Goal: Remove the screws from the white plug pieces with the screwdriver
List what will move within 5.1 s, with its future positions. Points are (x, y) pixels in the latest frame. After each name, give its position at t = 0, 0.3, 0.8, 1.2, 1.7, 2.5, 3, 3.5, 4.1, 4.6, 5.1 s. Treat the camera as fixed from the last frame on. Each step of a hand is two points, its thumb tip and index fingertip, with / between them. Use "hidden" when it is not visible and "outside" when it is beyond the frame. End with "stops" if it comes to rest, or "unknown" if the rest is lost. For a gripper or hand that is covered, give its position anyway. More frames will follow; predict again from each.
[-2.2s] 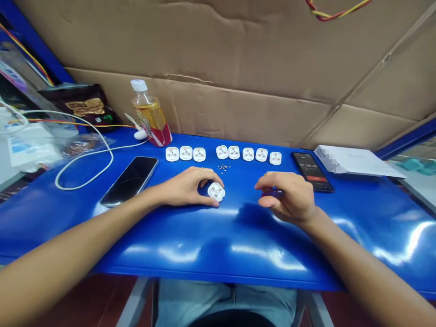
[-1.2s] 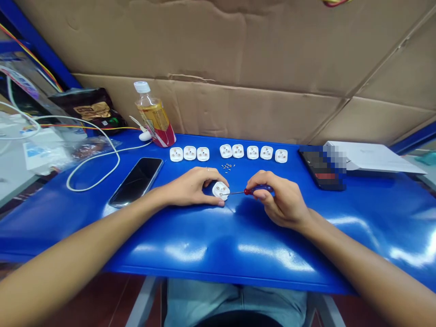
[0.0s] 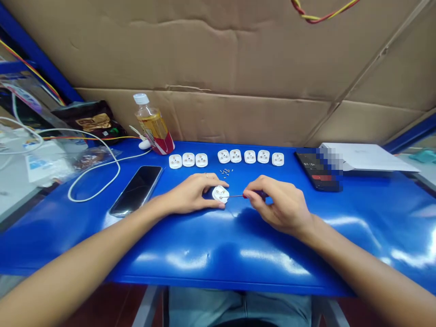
right hand: (246, 193)/(246, 197) (244, 196)/(244, 201) (250, 196)/(242, 195) (248, 197)/(239, 194) (247, 194)/(243, 190) (246, 193)/(242, 191) (248, 194)/(241, 184) (245, 192)/(245, 189) stops

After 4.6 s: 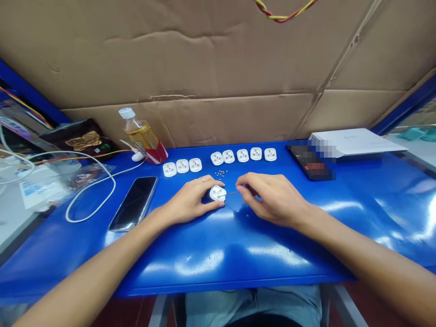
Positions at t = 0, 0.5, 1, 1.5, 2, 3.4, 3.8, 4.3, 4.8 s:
red-handled screwdriver: (244, 190) (244, 191) (244, 194) (249, 188) (248, 172) (255, 170) (255, 170) (253, 169) (252, 179)
white plug piece: (218, 193) (218, 193) (217, 194) (217, 194) (220, 195) (207, 162) stops
white plug piece: (217, 158) (217, 158) (217, 158) (217, 158) (217, 158) (217, 158) (217, 158) (215, 152) (219, 194)
left hand: (225, 204)/(226, 188) (225, 204)/(226, 188) (225, 204)/(226, 188) (224, 206)/(225, 178) (221, 189)/(228, 179) (214, 156)/(210, 156) (212, 155)/(210, 154) (219, 149)/(216, 150) (222, 188)/(219, 184)
right hand: (239, 190)/(237, 190) (242, 192)/(235, 190) (236, 198)/(235, 197) (241, 189)/(240, 192) (245, 175)/(239, 173) (250, 173)/(247, 171) (248, 175)/(246, 172) (246, 175)/(242, 173) (247, 177)/(250, 177)

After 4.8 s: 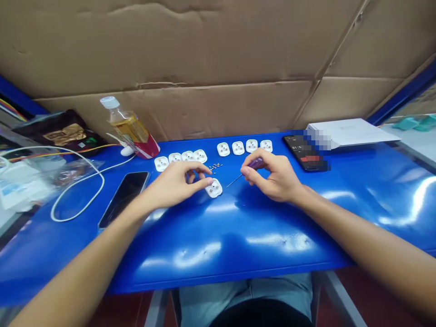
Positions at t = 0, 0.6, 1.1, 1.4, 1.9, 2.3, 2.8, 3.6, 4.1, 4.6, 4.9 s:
red-handled screwdriver: (247, 172) (241, 187) (241, 184) (242, 181) (243, 177) stops
left hand: (216, 182)/(213, 178) (213, 198)/(217, 181) (216, 199)/(218, 182) (216, 199)/(218, 181) (218, 196)/(221, 179) stops
right hand: (241, 171)/(245, 170) (233, 192)/(235, 190) (233, 187)/(236, 183) (234, 185)/(238, 182) (239, 179)/(240, 178) (240, 180)/(233, 178) (237, 181)/(231, 177) (243, 180)/(238, 180) (239, 184)/(235, 177) stops

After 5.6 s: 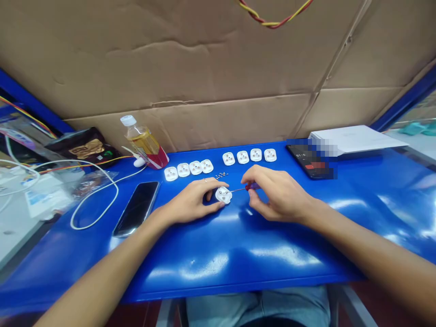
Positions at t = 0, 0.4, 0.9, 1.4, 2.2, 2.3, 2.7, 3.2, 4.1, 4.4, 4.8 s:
red-handled screwdriver: (249, 187) (248, 186) (249, 187) (251, 186) (256, 191) (255, 189) (253, 189) (250, 187) (255, 178) (248, 174) (249, 174)
left hand: (226, 204)/(231, 190) (225, 204)/(230, 190) (225, 204)/(230, 190) (227, 206)/(231, 190) (228, 208)/(232, 191) (227, 208)/(232, 191) (226, 208)/(231, 191) (226, 207)/(230, 192) (227, 209)/(231, 190) (222, 190)/(228, 184) (225, 191)/(231, 179)
right hand: (251, 189)/(244, 186) (250, 190)/(243, 185) (249, 191)/(242, 185) (248, 188)/(244, 183) (257, 188)/(252, 188) (257, 187)/(251, 188) (254, 187)/(249, 189) (251, 193)/(244, 188) (252, 179)/(248, 177) (247, 177)/(241, 170) (248, 177)/(240, 169)

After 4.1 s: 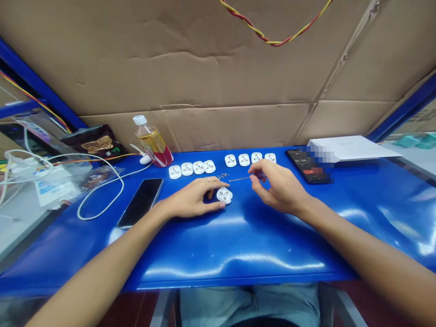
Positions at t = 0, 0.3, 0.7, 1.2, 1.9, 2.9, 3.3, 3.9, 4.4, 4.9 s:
red-handled screwdriver: (255, 177) (248, 174) (250, 174) (248, 185) (249, 191) stops
left hand: (227, 205)/(232, 188) (224, 187)/(229, 183) (226, 189)/(232, 178) (226, 204)/(228, 182) (227, 204)/(227, 190) stops
right hand: (252, 177)/(248, 175) (247, 177)/(242, 170) (248, 177)/(241, 169) (251, 183)/(246, 186) (252, 188)/(247, 193) (252, 189)/(246, 194) (246, 190)/(244, 190) (242, 191)/(240, 187) (242, 194)/(241, 190) (244, 192)/(242, 191)

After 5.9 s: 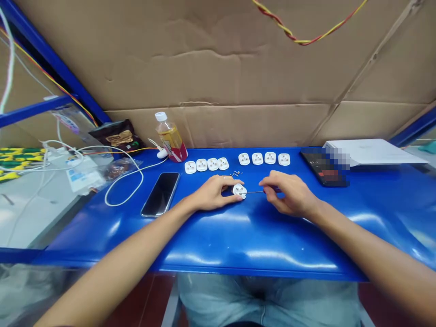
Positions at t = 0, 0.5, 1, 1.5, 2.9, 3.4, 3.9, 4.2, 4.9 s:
right hand: (267, 187)/(259, 188) (264, 192)/(260, 187) (264, 193)/(260, 189) (262, 196)/(259, 193) (261, 193)/(258, 191) stops

